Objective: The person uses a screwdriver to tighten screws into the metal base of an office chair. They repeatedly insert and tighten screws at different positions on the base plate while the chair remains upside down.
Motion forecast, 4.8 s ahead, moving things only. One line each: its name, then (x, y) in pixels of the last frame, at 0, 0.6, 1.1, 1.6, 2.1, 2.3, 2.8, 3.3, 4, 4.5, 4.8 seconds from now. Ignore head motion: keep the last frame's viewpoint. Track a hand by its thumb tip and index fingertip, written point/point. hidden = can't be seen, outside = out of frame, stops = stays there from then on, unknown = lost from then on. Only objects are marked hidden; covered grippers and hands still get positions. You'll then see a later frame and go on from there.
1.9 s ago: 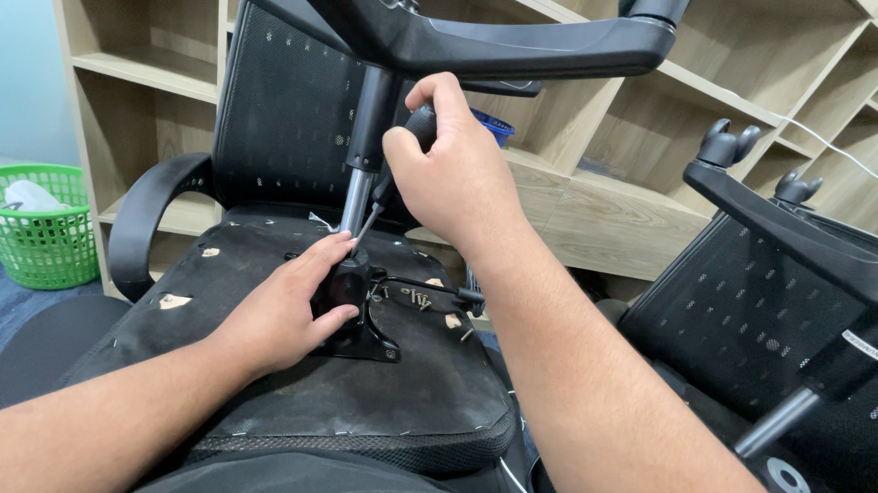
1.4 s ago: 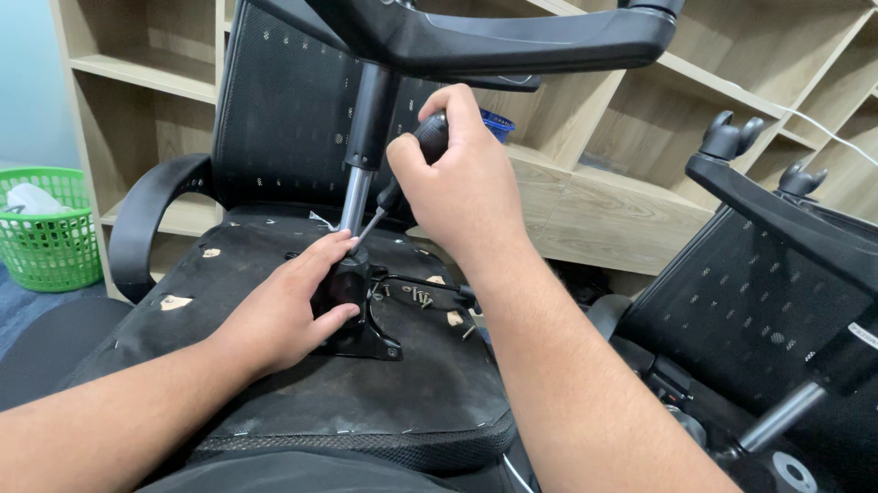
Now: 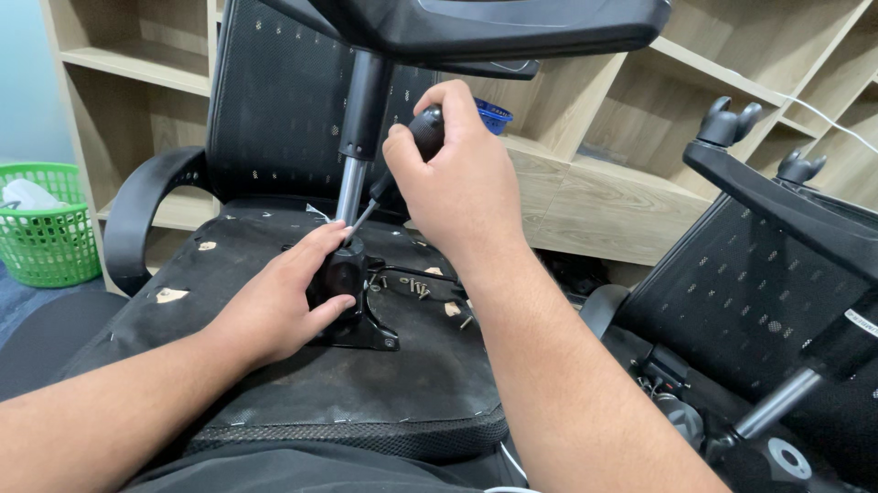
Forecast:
black-handled screwdriver: (394, 167) (383, 156) (381, 153) (380, 151) (380, 153) (383, 154) (379, 153) (379, 152) (380, 150) (379, 150) (407, 116)
left hand: (349, 304)/(346, 230) (348, 304)/(347, 230) (347, 305)/(346, 229) (347, 304)/(344, 228) (348, 303)/(342, 228) (347, 303)/(343, 229) (346, 304)/(343, 228) (346, 302)/(343, 226) (342, 302)/(342, 223) (343, 300)/(342, 223) (332, 301)/(323, 215)
right hand: (395, 131)/(420, 117) (388, 123)/(403, 82) (384, 124)/(399, 77) (380, 112)/(394, 79) (377, 118)/(399, 74) (388, 118)/(402, 83) (380, 113)/(394, 79) (368, 108)/(399, 85) (375, 115)/(396, 77) (371, 114)/(396, 81) (432, 48)/(464, 26)

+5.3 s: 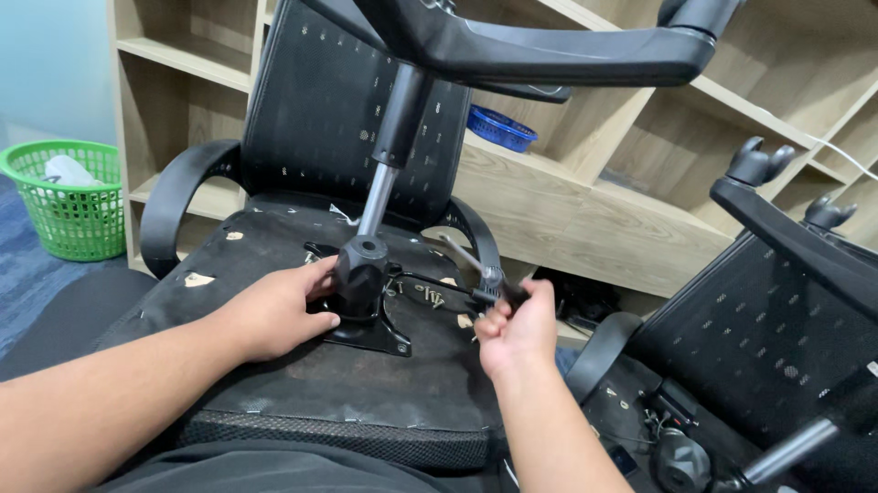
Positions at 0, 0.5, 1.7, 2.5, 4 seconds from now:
black-handled screwdriver: (497, 283) (452, 312) (255, 232) (228, 245) (230, 260)
left hand: (334, 319)/(353, 255) (327, 290)/(320, 293) (275, 238)/(218, 172) (234, 240)/(169, 191) (199, 214)/(188, 225)
right hand: (529, 275)/(515, 294) (500, 299)/(499, 303) (405, 309)/(420, 282) (395, 312)/(390, 300) (372, 328)/(371, 336)

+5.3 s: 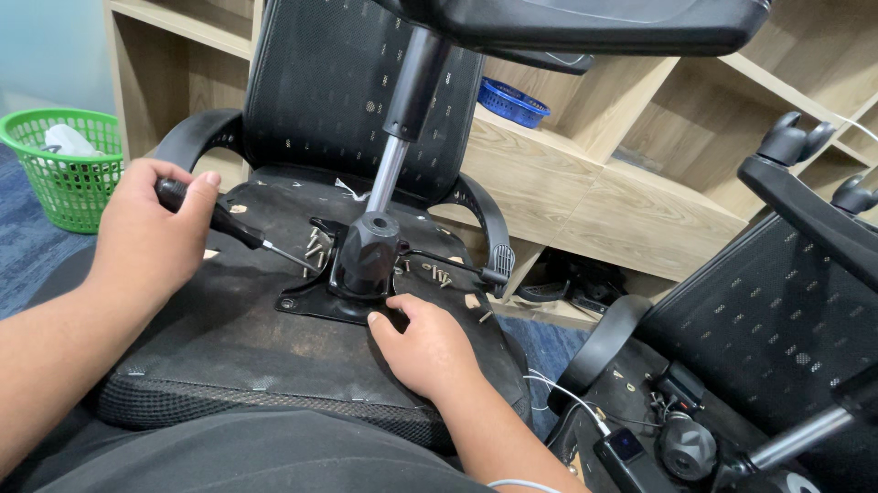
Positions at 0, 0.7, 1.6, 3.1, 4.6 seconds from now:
left hand: (214, 180)/(190, 184) (213, 185)/(187, 183) (208, 183)/(188, 168) (224, 200)/(201, 205) (211, 199)/(205, 200)

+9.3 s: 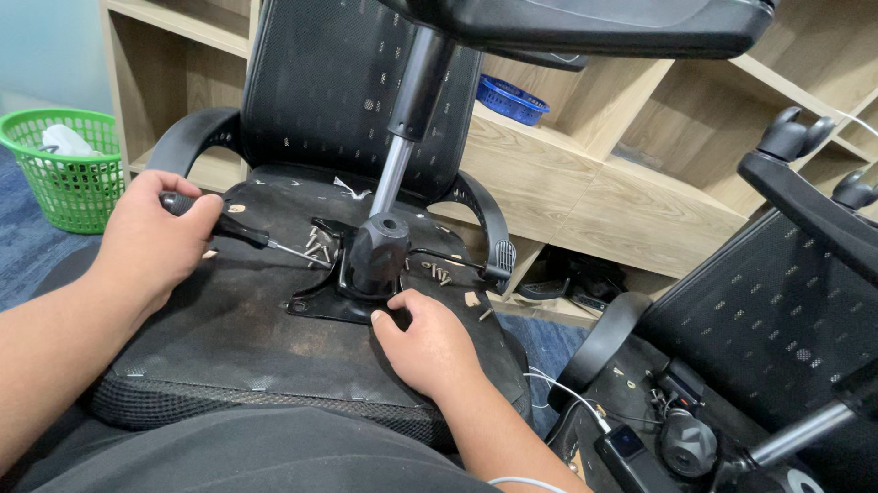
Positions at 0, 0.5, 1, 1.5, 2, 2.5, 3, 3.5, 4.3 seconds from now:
left hand: (218, 202)/(198, 197) (216, 194)/(205, 208) (227, 206)/(209, 228) (231, 209)/(203, 187) (228, 203)/(201, 179) (232, 200)/(214, 206) (235, 203)/(202, 185) (233, 204)/(208, 206) (224, 200)/(223, 210)

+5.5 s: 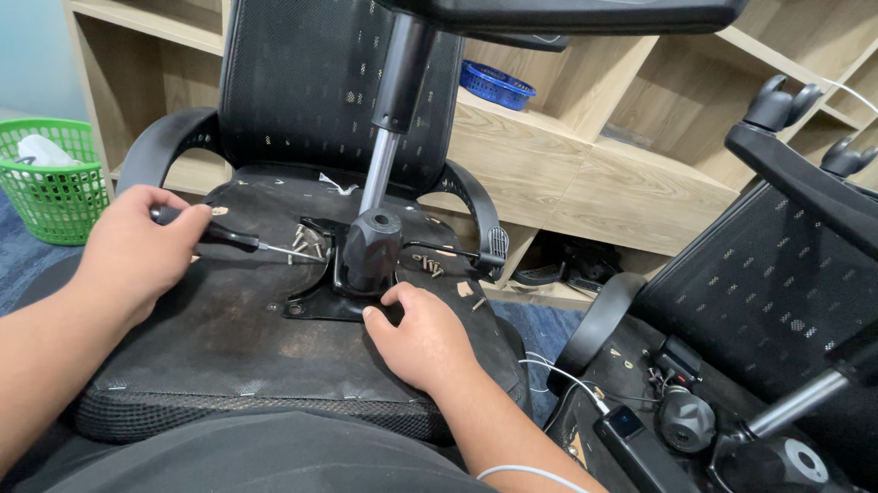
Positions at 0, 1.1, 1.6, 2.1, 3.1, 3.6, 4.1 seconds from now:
black-handled screwdriver: (233, 238) (238, 230) (203, 203) (237, 208) (398, 260) (429, 276) (445, 269)
left hand: (205, 212)/(187, 216) (224, 206)/(193, 196) (199, 183)/(152, 166) (262, 223)/(246, 193) (318, 273)/(309, 234) (255, 283)/(215, 277) (281, 296)/(251, 287)
right hand: (368, 313)/(390, 302) (373, 310)/(393, 303) (382, 304)/(391, 303) (399, 283)/(411, 264) (403, 256)/(458, 205) (454, 252)/(498, 231) (480, 249)/(514, 239)

